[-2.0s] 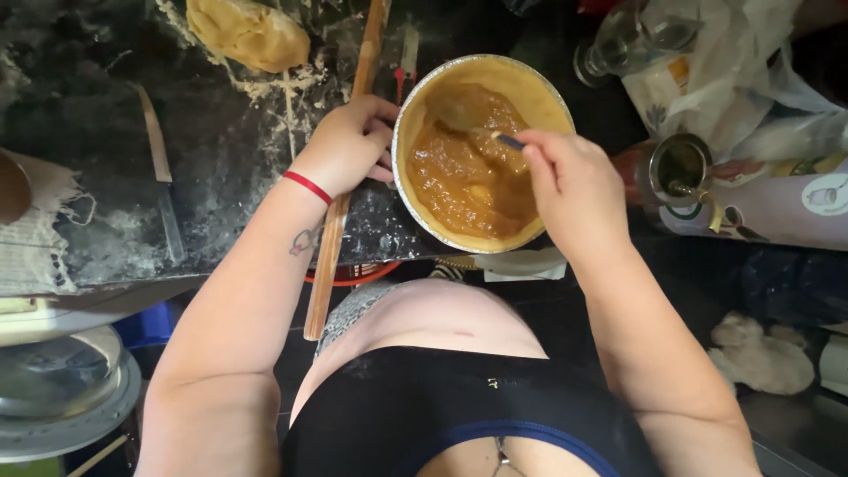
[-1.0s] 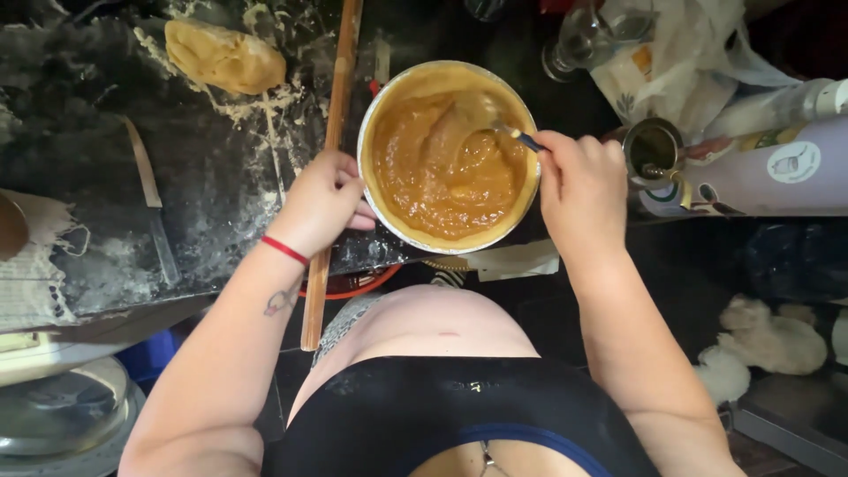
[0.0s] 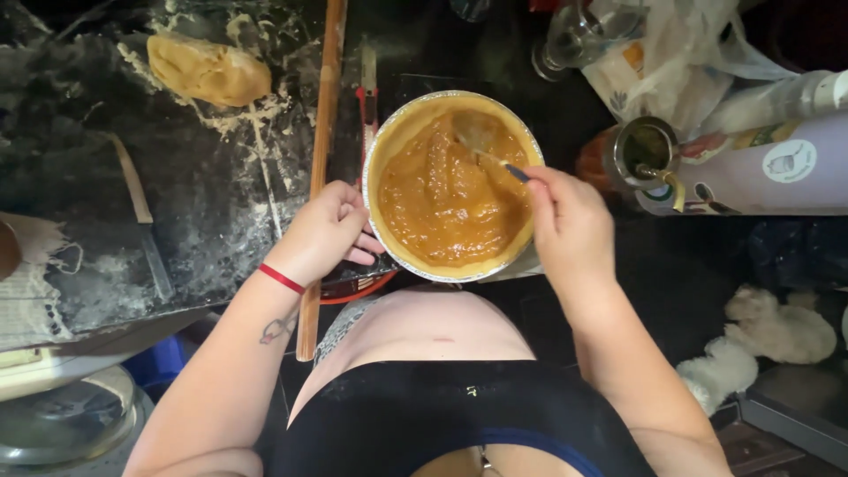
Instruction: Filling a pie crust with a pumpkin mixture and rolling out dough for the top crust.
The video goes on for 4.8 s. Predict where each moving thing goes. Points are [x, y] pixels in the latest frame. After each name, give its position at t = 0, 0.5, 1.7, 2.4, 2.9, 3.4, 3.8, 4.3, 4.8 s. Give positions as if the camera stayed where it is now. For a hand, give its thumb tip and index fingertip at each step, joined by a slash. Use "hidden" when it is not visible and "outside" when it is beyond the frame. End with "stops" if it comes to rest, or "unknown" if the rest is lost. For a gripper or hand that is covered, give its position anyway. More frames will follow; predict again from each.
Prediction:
metal spoon with dark blue handle: [502, 163] [507, 169] [467, 164] [488, 154] [543, 156] [520, 184] [514, 167] [526, 222] [519, 215]
left hand: [366, 211]/[368, 208] [365, 210]/[369, 208] [365, 211]/[369, 209] [364, 206]/[366, 205] [357, 180]/[361, 181] [358, 175]/[362, 177] [357, 177]/[362, 178] [358, 179]/[363, 180] [358, 172]/[362, 173]
right hand: [534, 182]/[528, 171] [533, 191]/[532, 182] [497, 181]/[492, 171] [516, 177]/[509, 162] [566, 174]/[565, 165] [552, 202]/[543, 192] [550, 184]/[536, 171] [562, 231]/[547, 224] [560, 223]/[544, 214]

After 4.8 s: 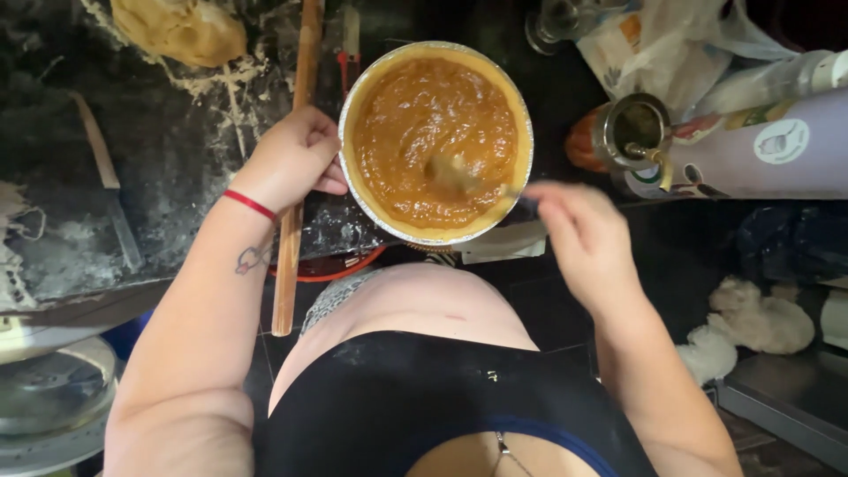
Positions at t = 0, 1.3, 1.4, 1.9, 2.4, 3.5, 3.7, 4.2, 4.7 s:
foil pie tin with crust and pumpkin filling: [436, 142] [438, 135] [436, 133] [431, 90] stops
metal spoon with dark blue handle: [502, 189] [513, 204] [527, 193] [523, 140] [524, 138] [518, 153] [527, 139] [493, 142] [524, 143]
left hand: [336, 140]/[342, 141] [335, 122]/[350, 126] [337, 121]/[349, 125] [328, 90]/[343, 89] [320, 74]/[322, 55] [435, 140]/[476, 77] [431, 129]/[451, 42] [457, 168]/[490, 85] [458, 92]/[440, 79]
right hand: [544, 199]/[528, 189] [556, 208]/[540, 201] [572, 201]/[554, 192] [561, 165]/[552, 147] [551, 172]/[555, 146] [553, 185]/[551, 164] [568, 168]/[557, 156] [536, 161]/[514, 159] [564, 172]/[552, 156]

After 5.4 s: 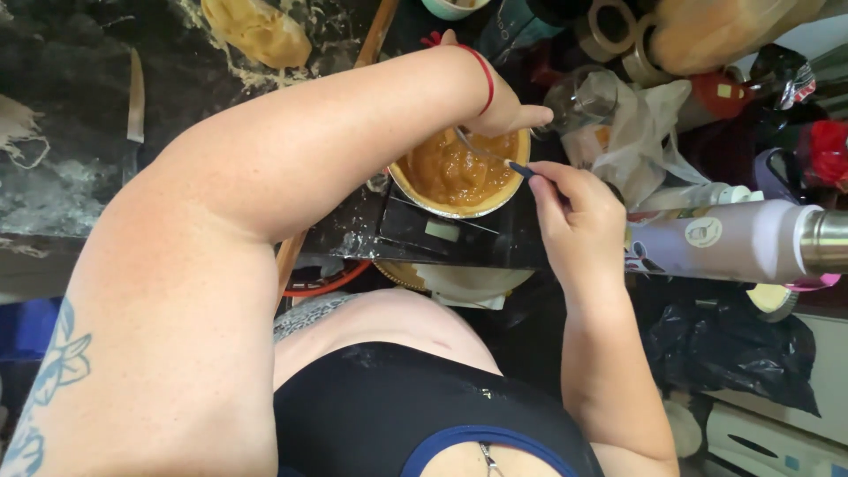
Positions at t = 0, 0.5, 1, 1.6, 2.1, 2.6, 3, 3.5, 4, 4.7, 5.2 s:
metal spoon with dark blue handle: [505, 163] [485, 162] [498, 173] [478, 165] [475, 190] [543, 178] [532, 188] [516, 166] [494, 172] [524, 219] [517, 215]
left hand: [536, 126]/[555, 112] [548, 109]/[459, 137] [550, 100]/[460, 142] [523, 70]/[453, 92] [522, 67]/[464, 95] [502, 124]/[523, 75] [499, 148]/[507, 100] [534, 76]/[494, 97] [525, 59]/[484, 63] [279, 89]/[355, 110] [273, 99]/[382, 124]
right hand: [540, 181]/[533, 170] [517, 180]/[510, 164] [529, 194]/[520, 176] [508, 176]/[498, 165] [506, 198]/[492, 188] [570, 207]/[548, 200] [562, 216]/[545, 209] [552, 188]/[545, 173] [526, 188]/[518, 175] [553, 247]/[546, 232] [544, 249]/[537, 233]

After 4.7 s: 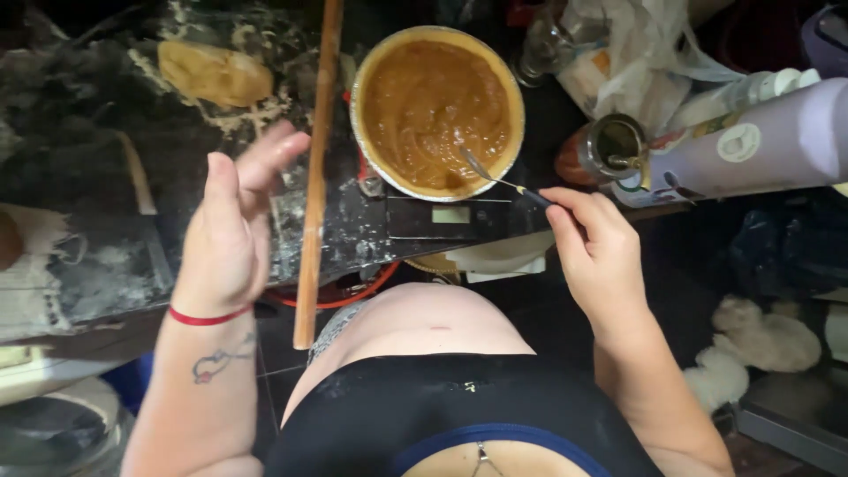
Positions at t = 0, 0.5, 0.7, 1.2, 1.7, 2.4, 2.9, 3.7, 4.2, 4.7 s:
metal spoon with dark blue handle: [517, 188] [512, 182] [512, 173] [530, 171] [514, 166] [527, 148] [490, 136] [247, 236] outside outside
left hand: [211, 158]/[302, 143] [211, 168]/[333, 147] [356, 121]/[449, 106] [499, 141]/[539, 100] [379, 156]/[447, 97] [435, 206]/[462, 144] [305, 441]/[325, 339] outside outside outside
right hand: [555, 210]/[544, 196] [547, 213]/[537, 198] [551, 200]/[526, 198] [566, 203]/[541, 203] [555, 196]/[526, 195] [569, 181]/[538, 178] [519, 156]/[515, 143] [306, 267]/[293, 260] outside outside

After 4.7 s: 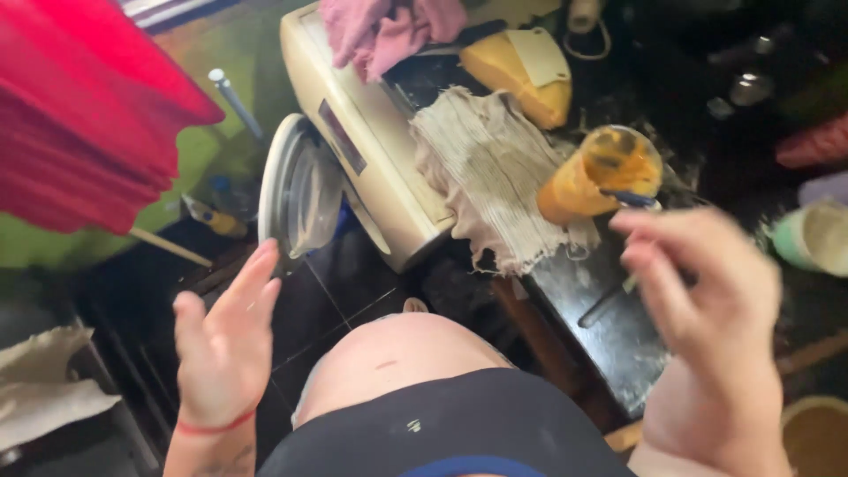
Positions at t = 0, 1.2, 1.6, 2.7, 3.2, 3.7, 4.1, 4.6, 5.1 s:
frayed off-white cloth: [493, 179] [493, 179] [494, 171] [521, 213] [530, 218] [514, 209] [495, 188] [490, 182] [505, 174]
left hand: [180, 295]/[270, 257] [263, 69]/[329, 111] [374, 69]/[421, 107] [508, 116]/[527, 145] [525, 139]/[536, 150] [496, 122]/[509, 124] [462, 142]/[465, 149] [447, 140]/[449, 144] [467, 144]/[452, 139]
right hand: [632, 240]/[622, 222] [415, 163]/[437, 110] [488, 145]/[485, 136] [491, 131]/[477, 127] [514, 133]/[507, 127] [471, 126]/[495, 107] [481, 134]/[484, 133] [461, 134]/[460, 120] [471, 166]/[477, 137]

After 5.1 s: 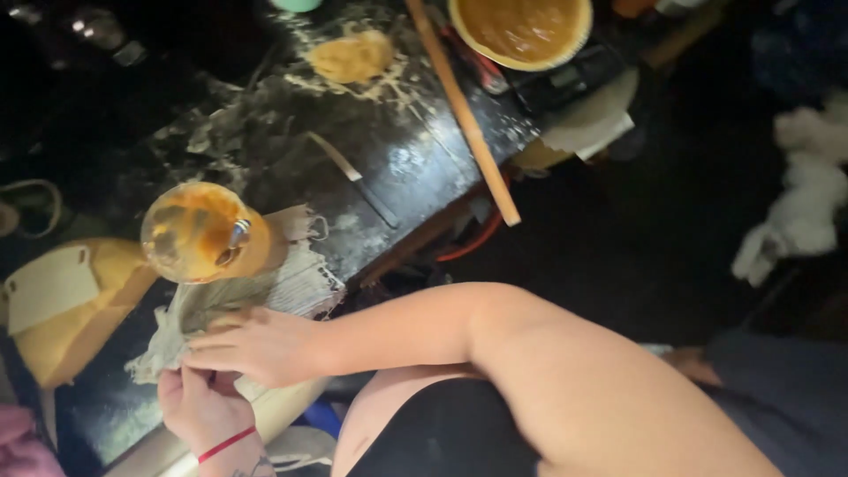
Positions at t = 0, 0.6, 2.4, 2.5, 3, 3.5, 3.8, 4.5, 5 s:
foil pie tin with crust and pumpkin filling: [521, 19] [521, 19] [523, 18] [523, 18] [544, 34] stops
metal spoon with dark blue handle: [236, 238] [236, 238] [236, 238] [236, 238] [236, 238] [236, 238] [240, 224] [61, 411] outside
tall clear cup smeared with pumpkin mixture: [205, 235] [205, 235] [205, 235] [205, 235] [205, 235] [205, 235] [214, 227] [36, 412] outside
frayed off-white cloth: [238, 294] [223, 306] stops
small knife with dark handle: [356, 179] [356, 179] [356, 179] [356, 179] [356, 179] [356, 179] [356, 179] [390, 177] [162, 199]
left hand: [200, 352]/[193, 373] [193, 354]/[181, 337] [446, 262]/[442, 260] [444, 261]/[440, 259] [432, 268]/[425, 260] [298, 262]/[206, 303] [274, 240]/[181, 250] [108, 403]/[5, 448] [39, 457]/outside
right hand: [227, 356]/[185, 360] [522, 239]/[505, 237] unknown

